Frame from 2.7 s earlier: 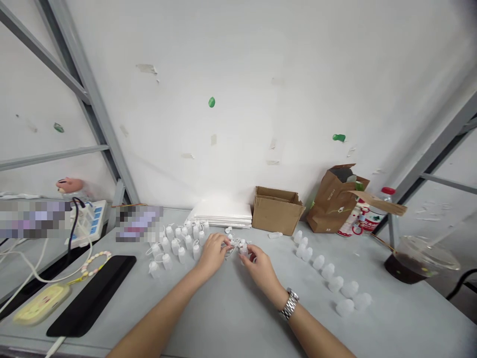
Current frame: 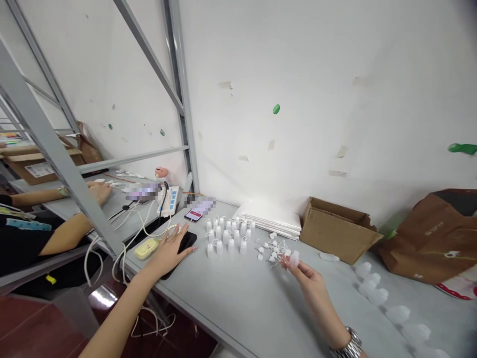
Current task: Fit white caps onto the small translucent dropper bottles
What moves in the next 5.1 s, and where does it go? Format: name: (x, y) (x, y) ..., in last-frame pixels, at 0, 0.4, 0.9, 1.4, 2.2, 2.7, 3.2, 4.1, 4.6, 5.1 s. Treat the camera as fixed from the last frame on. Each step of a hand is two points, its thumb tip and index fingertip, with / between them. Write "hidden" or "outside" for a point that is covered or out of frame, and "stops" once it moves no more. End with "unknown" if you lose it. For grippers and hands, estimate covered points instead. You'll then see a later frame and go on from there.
left hand: (193, 247)/(189, 224) (196, 252)/(192, 228) (188, 249)/(181, 224) (194, 255)/(196, 235) (187, 250)/(181, 223) (194, 249)/(191, 224) (185, 255)/(183, 231) (184, 257)/(181, 247) (189, 257)/(184, 249) (186, 256)/(182, 243)

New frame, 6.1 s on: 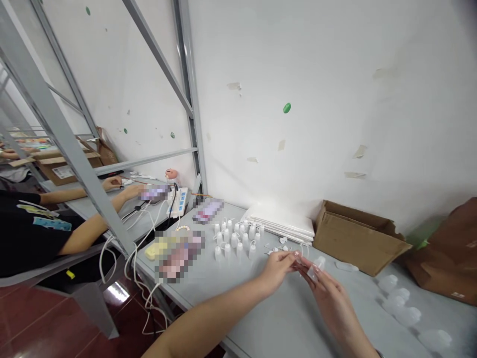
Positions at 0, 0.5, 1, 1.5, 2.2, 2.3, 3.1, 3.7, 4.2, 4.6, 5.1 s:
small translucent dropper bottle: (318, 266) (318, 264) (326, 264) (298, 267) (301, 267) (301, 267) (301, 268) stops
white cap with thin stem: hidden (307, 262) (301, 260) stops
left hand: (299, 252)/(308, 258) (309, 265)/(304, 256) (300, 259)/(296, 255) (294, 254)/(294, 253) (299, 255)/(295, 251) (301, 256)/(298, 252) (301, 258)/(308, 257) (296, 257)/(308, 256) (298, 260)/(307, 259) (301, 263)/(312, 262) (298, 263)/(313, 261)
right hand: (315, 267)/(303, 260) (311, 269)/(303, 263) (316, 264)/(308, 260) (296, 271)/(296, 280) (297, 270)/(294, 279) (298, 270)/(295, 278) (303, 269)/(293, 272) (300, 272)/(300, 274) (300, 272)/(302, 278) (303, 276)/(303, 284) (299, 274)/(299, 277)

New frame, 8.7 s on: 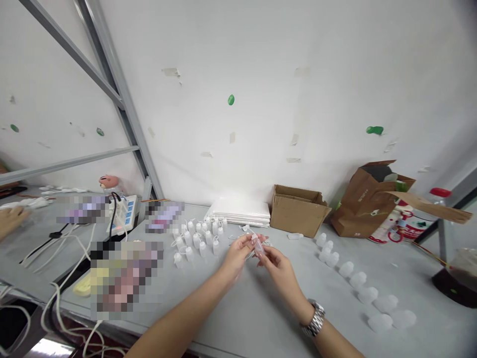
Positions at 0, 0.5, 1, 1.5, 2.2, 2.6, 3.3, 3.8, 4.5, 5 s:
right hand: (258, 253)/(255, 249) (258, 253)/(259, 254) (257, 254)/(259, 258) stops

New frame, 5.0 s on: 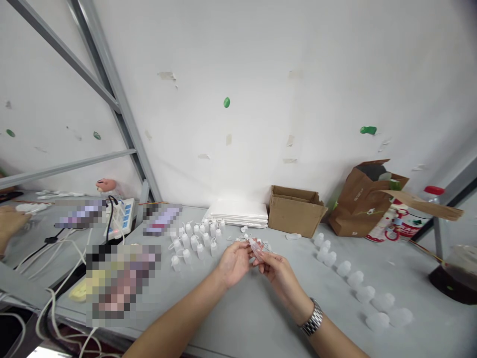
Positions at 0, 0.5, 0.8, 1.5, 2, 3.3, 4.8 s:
left hand: (250, 244)/(258, 243) (250, 244)/(259, 243) (251, 244)/(258, 241) (250, 243)/(260, 239) (249, 241)/(260, 238) (257, 242)/(262, 234) (257, 246)/(264, 238)

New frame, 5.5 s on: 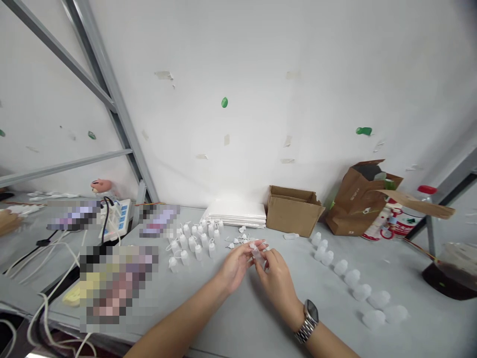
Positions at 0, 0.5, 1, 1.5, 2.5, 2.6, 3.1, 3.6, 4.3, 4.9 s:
left hand: (253, 248)/(262, 241) (251, 247)/(262, 240) (248, 246)/(259, 242) (248, 246)/(260, 242) (254, 246)/(262, 241) (253, 246)/(262, 241) (250, 245)/(262, 241) (249, 245)/(259, 242) (249, 238)/(260, 241) (250, 239)/(257, 241)

